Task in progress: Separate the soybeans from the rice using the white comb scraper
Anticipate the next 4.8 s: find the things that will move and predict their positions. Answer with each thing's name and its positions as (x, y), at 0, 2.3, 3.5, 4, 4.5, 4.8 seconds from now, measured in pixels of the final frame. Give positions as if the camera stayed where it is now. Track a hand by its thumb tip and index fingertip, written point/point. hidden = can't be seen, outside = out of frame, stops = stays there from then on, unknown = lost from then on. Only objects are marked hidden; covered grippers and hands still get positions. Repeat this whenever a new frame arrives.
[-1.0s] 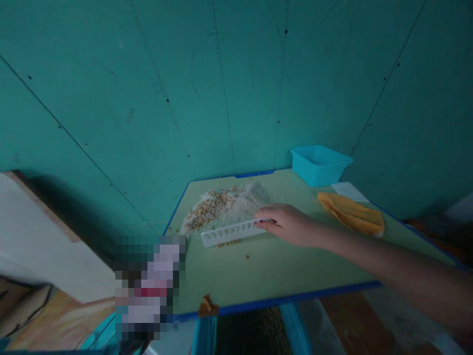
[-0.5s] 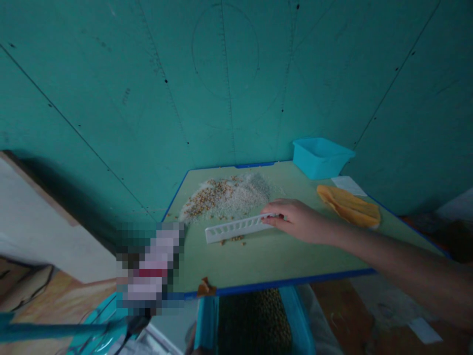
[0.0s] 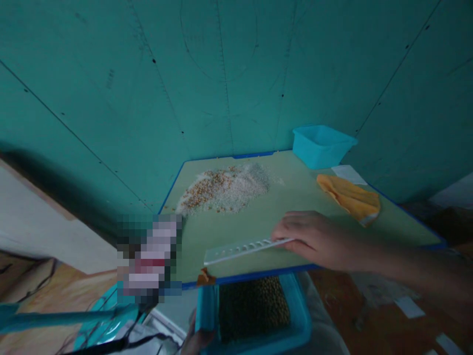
white comb scraper: (246, 250) (220, 201) (223, 211) (226, 222) (227, 230) (235, 234)
right hand: (278, 242)/(273, 249) (243, 197)/(241, 200) (247, 207)/(247, 210) (254, 218)/(253, 222) (254, 224)/(253, 226) (261, 221)/(257, 225)

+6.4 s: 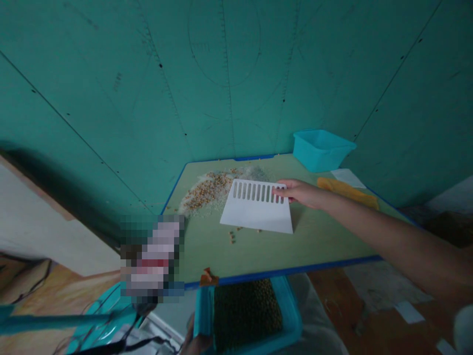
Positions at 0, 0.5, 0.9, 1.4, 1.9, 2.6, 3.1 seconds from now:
white comb scraper: (259, 206) (253, 213) (257, 232) (269, 251) (266, 202) (266, 212) (266, 230)
blue tub of beans: (247, 315) (247, 316) (250, 319) stops
right hand: (270, 194)/(270, 194) (264, 199)/(263, 199) (266, 215)/(268, 215) (279, 228)/(283, 230) (281, 193)/(285, 199) (284, 202)/(287, 209) (286, 218)/(290, 226)

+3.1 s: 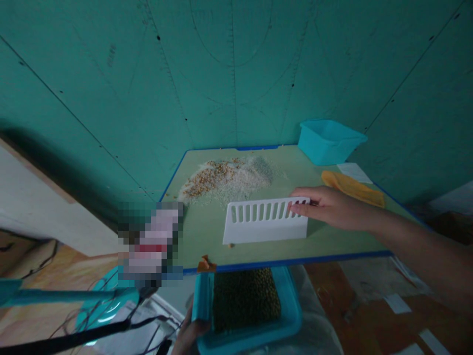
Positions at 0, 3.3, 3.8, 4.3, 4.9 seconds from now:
white comb scraper: (266, 221) (247, 184) (231, 203) (227, 217) (239, 205)
blue tub of beans: (247, 307) hidden hidden (232, 303) (234, 303)
right hand: (288, 209)/(291, 218) (263, 178)/(266, 183) (252, 198)/(254, 204) (250, 212)/(251, 217) (259, 203)/(260, 208)

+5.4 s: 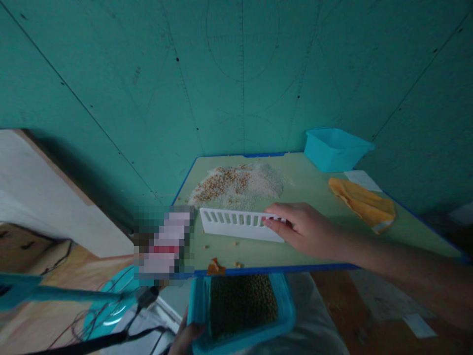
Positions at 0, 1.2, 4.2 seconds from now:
white comb scraper: (242, 224) (228, 232) (221, 259)
blue tub of beans: (242, 310) (234, 310) (223, 311)
left hand: (200, 322)/(202, 291) (196, 322)/(196, 287) (182, 320)/(186, 285)
right hand: (266, 223)/(267, 229) (246, 230)/(246, 235) (253, 250)/(255, 258)

